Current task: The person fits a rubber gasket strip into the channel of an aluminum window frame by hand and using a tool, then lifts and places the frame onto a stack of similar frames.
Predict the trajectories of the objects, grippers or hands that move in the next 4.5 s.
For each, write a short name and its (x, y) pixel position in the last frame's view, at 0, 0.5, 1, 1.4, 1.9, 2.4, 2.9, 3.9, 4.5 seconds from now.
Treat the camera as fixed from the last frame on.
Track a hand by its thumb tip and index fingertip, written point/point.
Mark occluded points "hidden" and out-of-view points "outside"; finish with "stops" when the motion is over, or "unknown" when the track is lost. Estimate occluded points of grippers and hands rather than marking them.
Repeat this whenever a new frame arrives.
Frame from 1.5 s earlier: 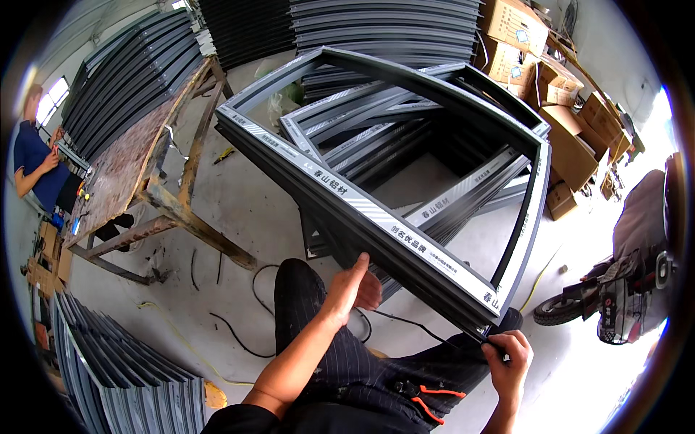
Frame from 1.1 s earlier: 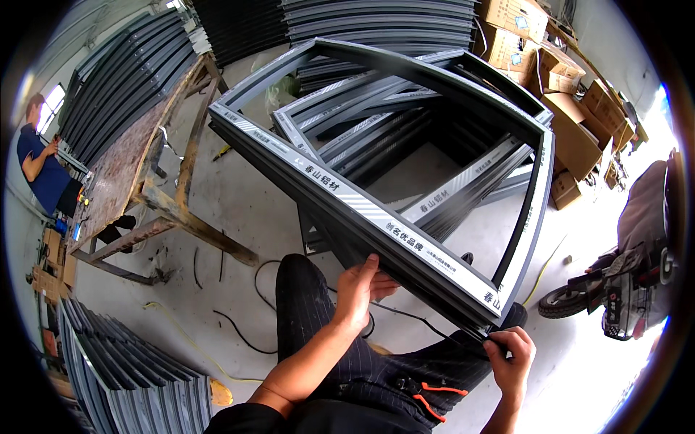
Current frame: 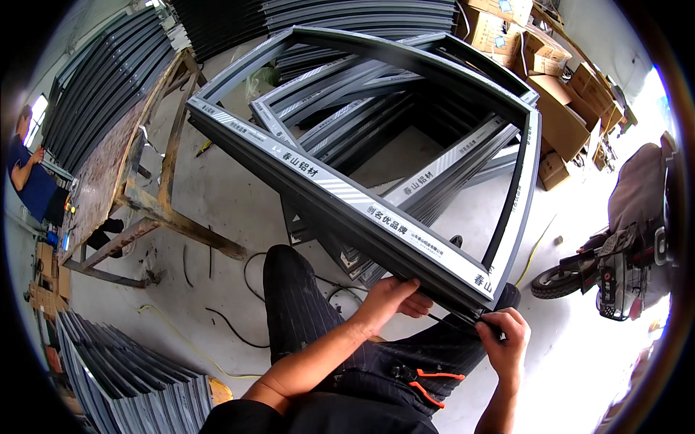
gray aluminum window frame: (380, 163) (378, 158) (377, 155) (380, 142) (403, 133) stops
black rubber gasket strip: (445, 317) (451, 324) (436, 303) (426, 308) (426, 308) (325, 297) (326, 306) (352, 295) (357, 299)
orange-handled cutting pliers: (424, 381) (424, 381) (424, 381) (424, 381) (424, 381) (413, 386) (420, 378) (390, 335) (361, 311)
left hand: (415, 280)/(425, 294) (402, 297)/(402, 272) (283, 205)/(278, 190) (343, 187)/(297, 173) (305, 125)/(294, 112) (306, 295)/(326, 298) (313, 304)/(334, 309) (332, 307)/(335, 311) (326, 309)/(326, 311)
right hand: (480, 326)/(489, 319) (502, 327)/(504, 315) (504, 314)/(499, 285) (472, 267)/(492, 260) (360, 246)/(385, 261) (404, 371)/(406, 365) (406, 382)/(405, 362) (390, 363)/(389, 343) (378, 333)/(367, 306)

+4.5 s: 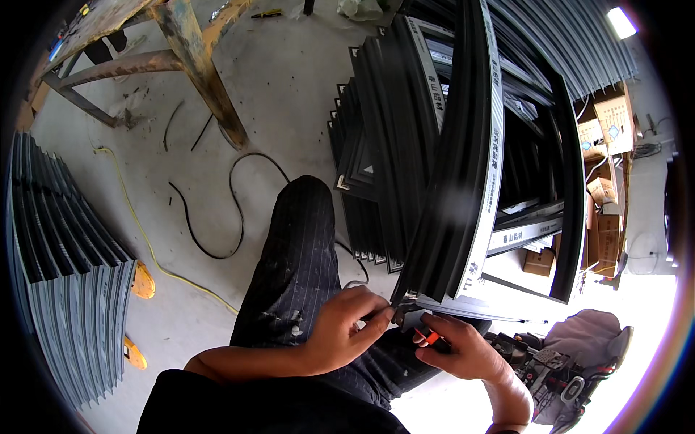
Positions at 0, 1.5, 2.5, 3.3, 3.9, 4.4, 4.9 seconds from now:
gray aluminum window frame: (505, 163) (505, 163) (505, 163) (508, 167) (512, 169) (513, 173) (515, 174)
black rubber gasket strip: (396, 301) (393, 304) (380, 311) (372, 304) (374, 303) (371, 305) (372, 313)
orange-handled cutting pliers: (421, 332) (427, 331) (466, 430) stops
left hand: (389, 315)/(384, 315) (389, 313)/(379, 312) (380, 311)/(383, 310) (422, 186)/(411, 191) (418, 217)/(404, 234) (412, 252)/(396, 265) (402, 276)/(391, 281)
right hand: (421, 356)/(418, 322) (420, 347)/(417, 318) (352, 364)/(397, 322) (369, 340)/(354, 336) stops

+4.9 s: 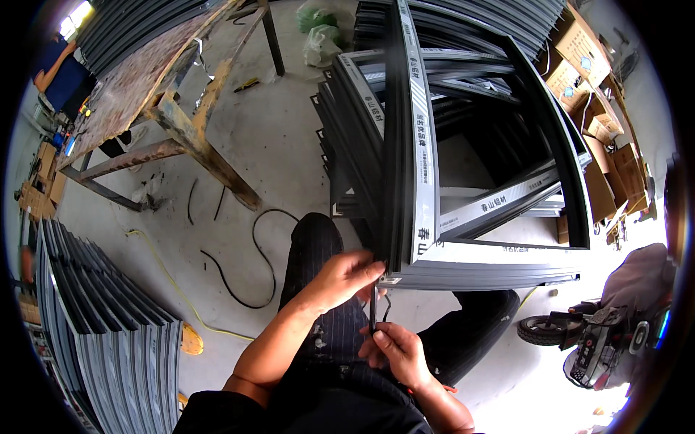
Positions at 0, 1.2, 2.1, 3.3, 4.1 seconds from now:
gray aluminum window frame: (480, 146) (483, 147) (467, 160) (439, 139) (446, 129)
black rubber gasket strip: (372, 308) (410, 288) (444, 296) (433, 250) (423, 339)
left hand: (384, 266)/(381, 275) (400, 289)/(404, 297) (354, 257)/(361, 270) (292, 208)/(298, 215) (427, 347)/(420, 338)
right hand: (379, 332)/(365, 332) (433, 299)/(425, 282) (500, 326)/(508, 320) (497, 279)/(503, 270) (432, 353)/(438, 338)

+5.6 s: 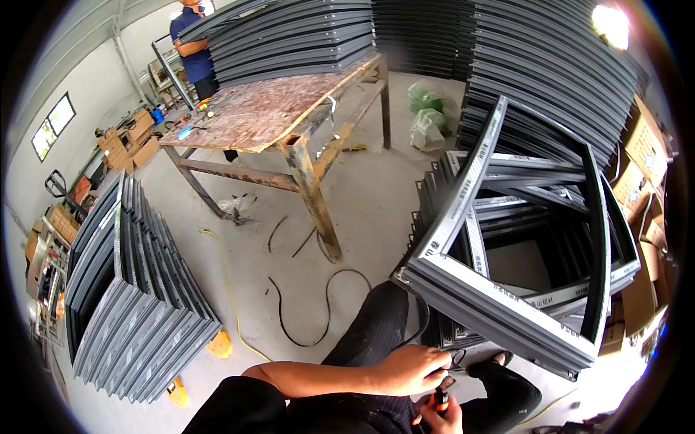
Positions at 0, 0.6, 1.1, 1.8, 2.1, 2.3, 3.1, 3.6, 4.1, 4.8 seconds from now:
black rubber gasket strip: (426, 331) (429, 369) (440, 374) (453, 365) (471, 363) (485, 394) (462, 325) (465, 326) (478, 332) (489, 341)
orange-handled cutting pliers: (440, 399) (430, 384) (430, 387) (431, 416) outside outside stops
left hand: (442, 374)/(439, 369) (420, 374)/(417, 367) (418, 373)/(412, 368) (439, 371)/(436, 368) (462, 375)/(465, 370) (494, 402)/(506, 394) (411, 286)/(413, 298) (430, 300)/(433, 314) (450, 313)/(452, 324) (471, 325)/(469, 338)
right hand: (423, 410)/(425, 407) (418, 394)/(430, 379) (428, 396)/(444, 367) (429, 422)/(445, 413) outside/(429, 430) (441, 415)/(461, 399) (519, 343)/(512, 347) (516, 344)/(512, 345) stops

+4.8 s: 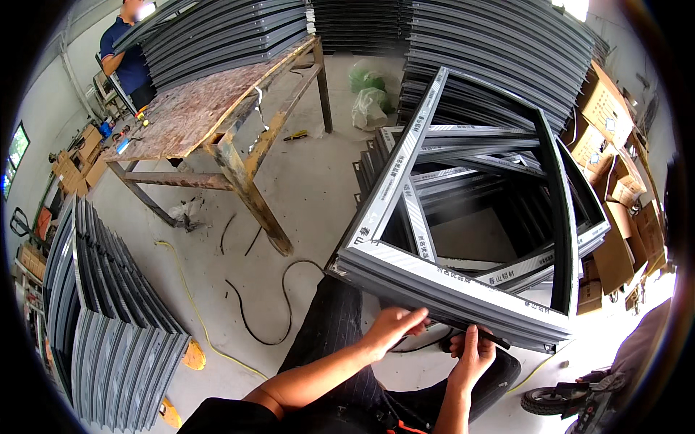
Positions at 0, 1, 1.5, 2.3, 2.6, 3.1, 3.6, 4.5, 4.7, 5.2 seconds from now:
gray aluminum window frame: (472, 206) (479, 207) (480, 206) (500, 225) (506, 229) (501, 225) (505, 225) (505, 224) stops
black rubber gasket strip: (447, 323) (470, 333) (478, 339) (496, 337) (496, 338) (496, 338) (498, 338) stops
left hand: (423, 309)/(426, 322) (449, 321)/(456, 331) (458, 324)/(464, 332) (481, 347)/(490, 337) (480, 341)/(493, 332) (476, 340)/(487, 332) (479, 341)/(491, 333) (481, 342)/(489, 336) (484, 342)/(492, 335) (485, 347)/(495, 340)
right hand: (476, 326)/(472, 328) (490, 341)/(487, 339) (501, 347)/(485, 352) (501, 334)/(488, 342) (500, 333)/(487, 340) (504, 333)/(489, 342) stops

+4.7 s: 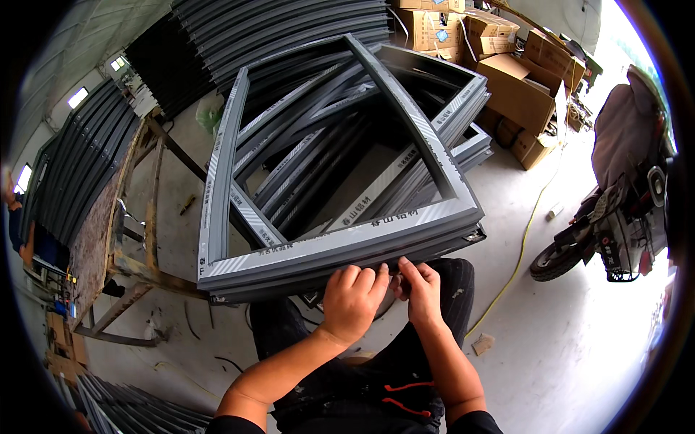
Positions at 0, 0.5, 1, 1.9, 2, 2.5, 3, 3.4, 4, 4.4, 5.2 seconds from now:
gray aluminum window frame: (326, 166) (321, 167) (312, 165) (296, 167) (296, 169) (288, 173) (291, 169) (303, 167) (298, 164) (275, 186) (243, 175)
black rubber gasket strip: (392, 271) (395, 270) (358, 280) (341, 281) (336, 287) (290, 293) (305, 291) (333, 286) (337, 281) (317, 290) hidden
orange-handled cutting pliers: (399, 396) (399, 396) (399, 396) (399, 396) (399, 396) (399, 396) (399, 396) (399, 396) (399, 396) (399, 403) (341, 342)
left hand: (380, 281)/(383, 270) (387, 285)/(391, 272) (333, 296)/(337, 282) (341, 301)/(341, 284) (326, 302)/(327, 287) (260, 311)/(259, 296) (260, 311)/(260, 296) (257, 311)/(259, 296) (257, 312)/(258, 296) (239, 313)/(237, 299) (263, 261)/(252, 244)
right hand: (405, 259)/(401, 275) (404, 259)/(401, 276) (388, 267)/(389, 275) (358, 276)/(359, 286) (359, 274)/(360, 287) (326, 281)/(327, 294) (363, 270)/(363, 284) (425, 252)/(421, 262) (485, 238)/(479, 250) (389, 402)/(388, 390) (341, 345)/(349, 340)

